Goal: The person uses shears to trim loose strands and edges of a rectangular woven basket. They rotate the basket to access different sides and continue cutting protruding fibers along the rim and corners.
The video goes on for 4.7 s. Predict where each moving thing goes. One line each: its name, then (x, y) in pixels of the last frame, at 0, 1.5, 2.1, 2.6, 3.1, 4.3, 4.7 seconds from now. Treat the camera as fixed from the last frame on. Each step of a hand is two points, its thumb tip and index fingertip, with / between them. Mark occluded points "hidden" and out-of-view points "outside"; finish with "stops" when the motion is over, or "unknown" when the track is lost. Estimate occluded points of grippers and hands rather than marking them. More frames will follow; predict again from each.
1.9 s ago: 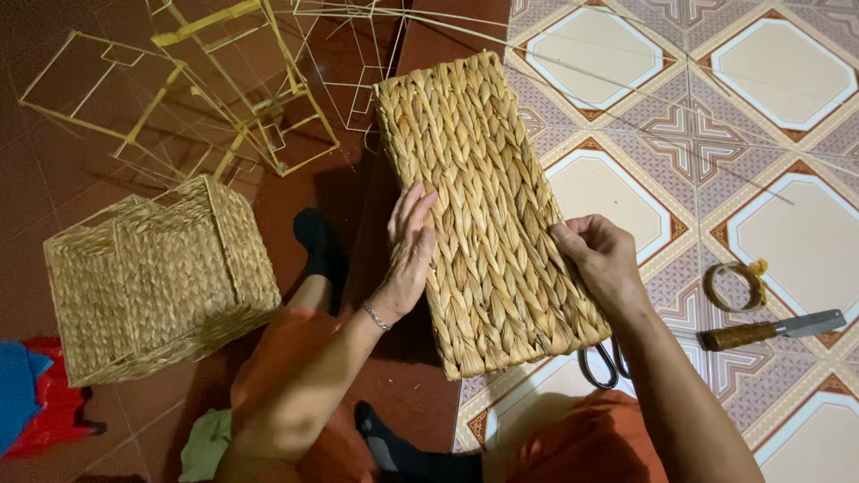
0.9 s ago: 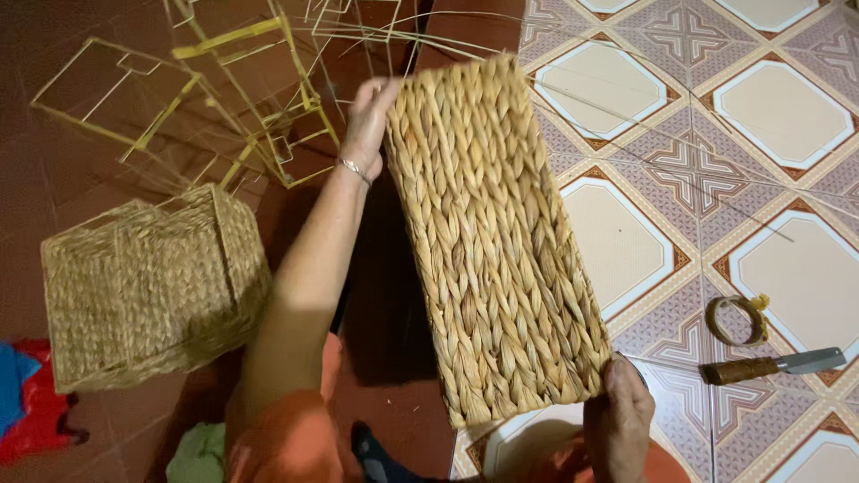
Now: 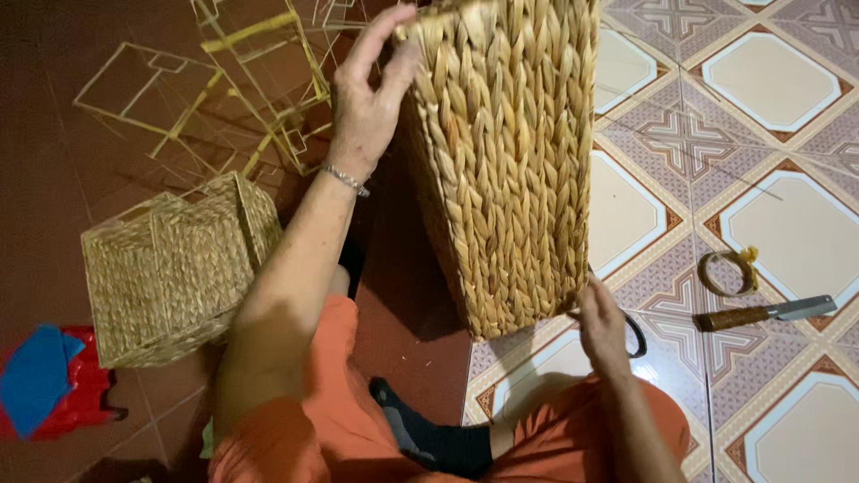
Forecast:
large rectangular woven basket: (503, 168) (501, 227) (483, 230) (483, 225) (483, 225) (557, 231) (607, 250)
black-handled metal shears: (628, 326) (614, 325) (599, 313) (597, 314) (617, 312) (779, 267) outside
left hand: (413, 51)/(412, 16) (387, 289)/(403, 260) (472, 313)/(480, 300) (440, 281)/(439, 278) (385, 178)/(389, 163) (482, 162)/(494, 149) (443, 260)/(435, 255)
right hand: (585, 294)/(586, 280) (596, 333)/(602, 309) (595, 340)/(613, 327) (588, 333)/(619, 327) (603, 314)/(635, 314) (729, 303)/(734, 268) (801, 324)/(828, 329)

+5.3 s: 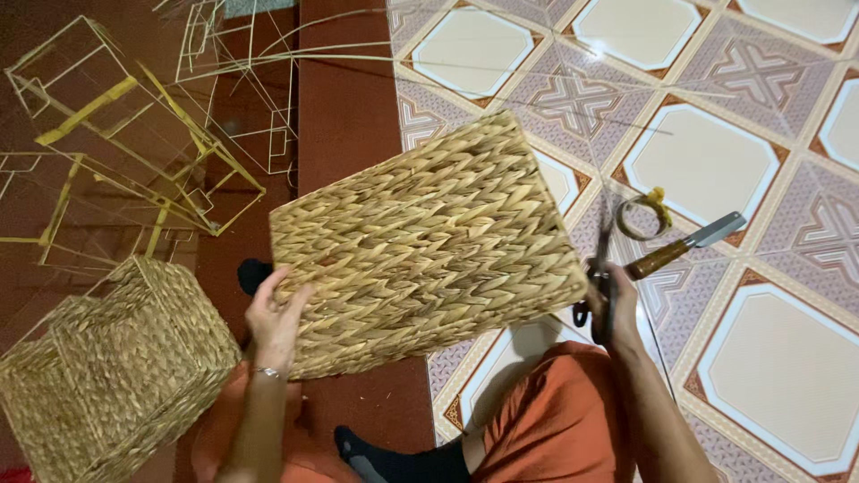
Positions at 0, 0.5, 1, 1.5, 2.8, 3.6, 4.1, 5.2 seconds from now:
large rectangular woven basket: (427, 252) (418, 259) (412, 244) (414, 229) (426, 226) (425, 230) (422, 235) (425, 221)
black-handled metal shears: (600, 268) (592, 259) (576, 241) (556, 226) (603, 265) (562, 278) (553, 277) (609, 303)
left hand: (312, 286)/(291, 269) (315, 285)/(292, 269) (472, 221)/(471, 203) (455, 239)/(458, 224) (467, 240)/(489, 236) (480, 233)/(486, 227) (469, 235)/(494, 231) (440, 256)/(440, 261)
right hand: (582, 283)/(592, 267) (571, 270)/(583, 260) (569, 266)/(588, 231) (550, 254)/(565, 214) (593, 295)/(613, 253) (578, 313)/(577, 267) (571, 306)/(564, 259) (602, 341)/(623, 287)

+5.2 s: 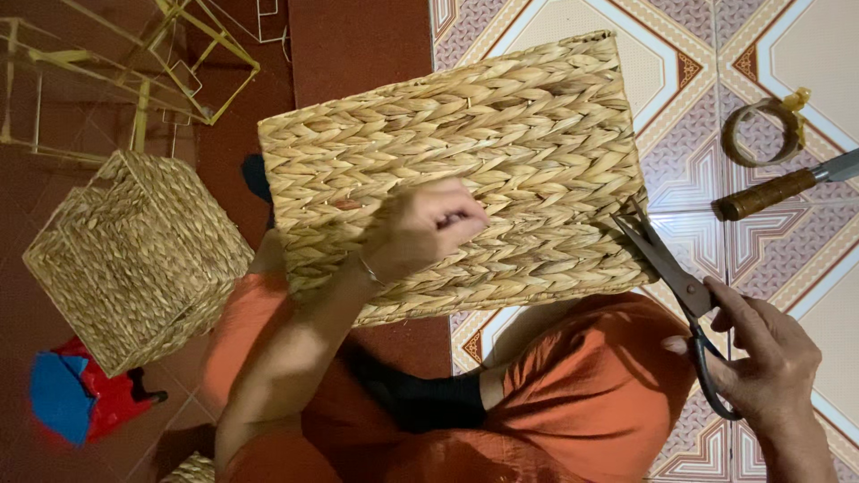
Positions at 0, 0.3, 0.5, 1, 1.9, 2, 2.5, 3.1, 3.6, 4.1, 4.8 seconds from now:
black-handled metal shears: (689, 295) (688, 295) (697, 299) (641, 312) (546, 288) (543, 285) (542, 287) (533, 281) (525, 276) (534, 278) (618, 293)
left hand: (474, 225)/(473, 231) (495, 236)/(495, 236) (477, 229)/(480, 238) (473, 261)/(470, 260) (461, 246)/(458, 247) (459, 247)/(454, 244) (396, 238)/(396, 238) (397, 255)/(395, 253) (400, 253)/(400, 250) (399, 253)/(400, 252) (464, 238)/(472, 238)
right hand: (669, 339)/(715, 278) (669, 333)/(708, 277) (675, 338)/(718, 282) (654, 346)/(663, 294) (610, 294)/(561, 266) (605, 299)/(559, 266) (573, 321)/(558, 266) (560, 310)/(547, 257) (539, 312)/(534, 249) (548, 310)/(542, 247) (629, 328)/(635, 273)

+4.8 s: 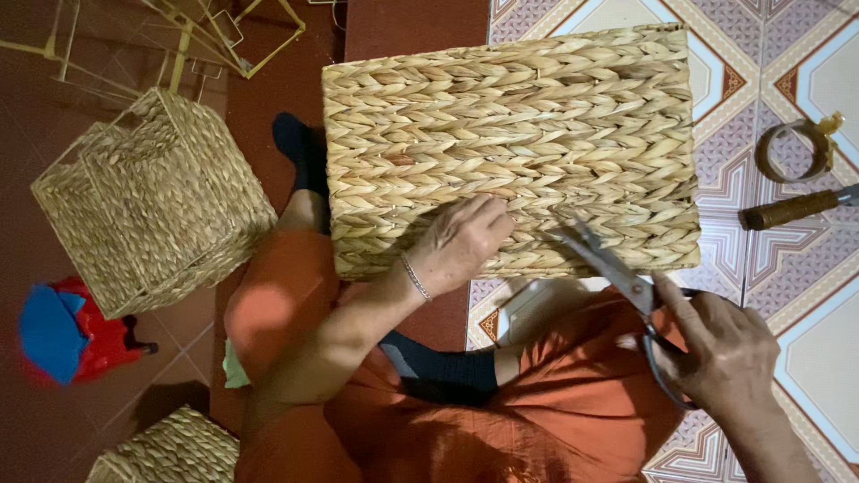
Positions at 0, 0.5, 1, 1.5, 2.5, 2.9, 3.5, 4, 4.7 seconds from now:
large rectangular woven basket: (513, 156) (512, 153) (513, 153) (512, 154) (518, 156) (520, 157) (518, 166) (508, 168) (507, 174)
black-handled metal shears: (638, 293) (584, 278) (554, 264) (557, 267) (708, 268) (712, 256) (715, 273) (701, 285) (692, 287)
left hand: (495, 222)/(504, 224) (492, 227)/(490, 233) (506, 216)/(498, 224) (483, 222)/(491, 226) (519, 278)/(522, 228) (538, 318)/(553, 313) (402, 157)/(400, 160) (401, 145)/(404, 144) (516, 87)/(527, 86)
right hand: (643, 328)/(658, 275) (617, 304)/(599, 258) (601, 282)/(569, 246) (579, 295)/(572, 242) (680, 295)/(719, 270) (685, 290)/(723, 270) (687, 299)/(720, 278) (676, 306)/(714, 267) (666, 313)/(708, 270)

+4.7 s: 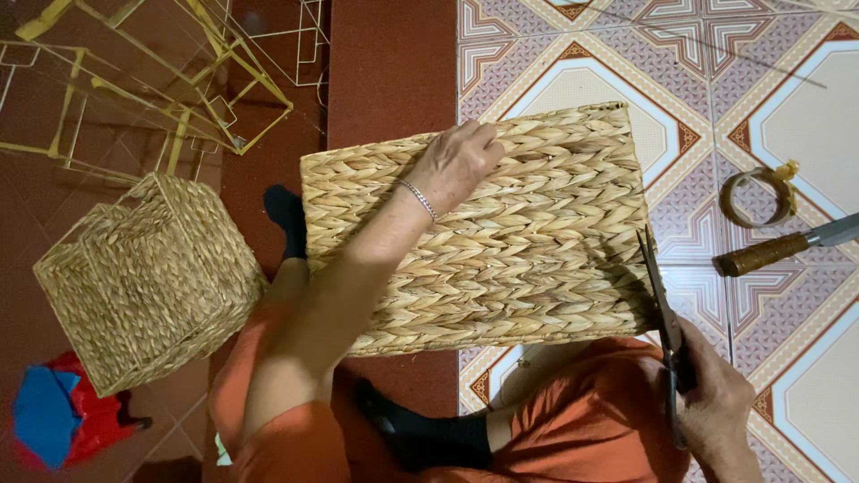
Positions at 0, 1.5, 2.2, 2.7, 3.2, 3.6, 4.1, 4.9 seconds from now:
large rectangular woven basket: (481, 231) (474, 242) (475, 243) (479, 248) (506, 223) (505, 228) (484, 210) (461, 212)
black-handled metal shears: (668, 335) (553, 189) (541, 182) (575, 178) (698, 178) (672, 203) (671, 212) (660, 169)
left hand: (483, 152)/(492, 150) (481, 136)/(471, 146) (387, 165)/(375, 145) (380, 159)/(367, 132) (291, 185)/(296, 178) (352, 214)/(348, 196) (322, 206)/(331, 188) (319, 204)/(290, 179)
right hand: (646, 363)/(682, 318) (565, 227)/(563, 173) (569, 205)/(556, 152) (572, 220)/(596, 161) (695, 187)/(685, 187) (647, 170)/(642, 171) (631, 177)/(633, 178) (645, 184)/(654, 170)

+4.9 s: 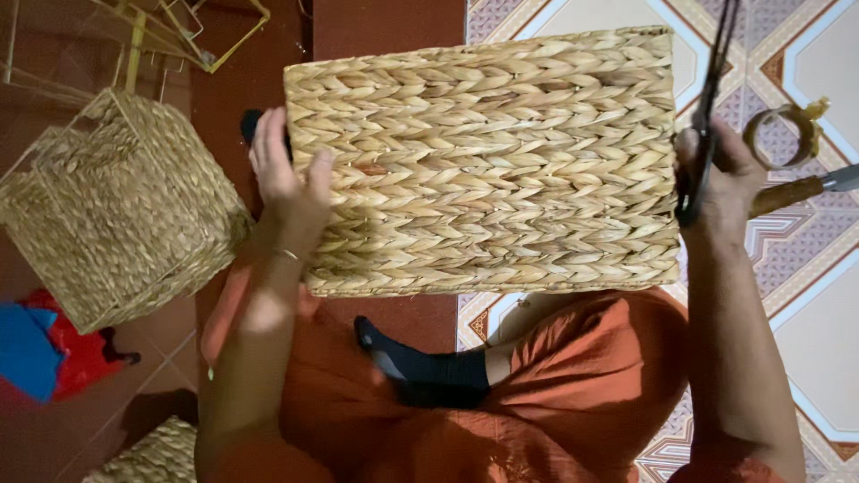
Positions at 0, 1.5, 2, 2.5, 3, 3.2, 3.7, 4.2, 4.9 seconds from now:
large rectangular woven basket: (483, 164) (495, 157) (498, 158) (498, 158) (506, 154) (504, 157) (491, 155) (481, 175) (529, 129)
black-handled metal shears: (705, 121) (571, 282) (555, 273) (620, 269) (630, 289) (650, 293) (756, 240) (711, 173) (774, 152)
left hand: (322, 151)/(288, 120) (477, 235)/(479, 231) (450, 221)/(446, 216) (433, 247)/(431, 245) (465, 263)/(465, 262) (469, 252)/(469, 247) (333, 187)/(297, 155) (336, 172)/(333, 158) (358, 176)/(336, 142)
right hand: (686, 138)/(696, 123) (595, 322)/(593, 270) (583, 307)/(574, 257) (605, 305)/(630, 254) (636, 336)/(657, 281) (648, 326)/(670, 279) (730, 257)/(737, 241) (693, 183)/(700, 160) (739, 177)/(752, 164)

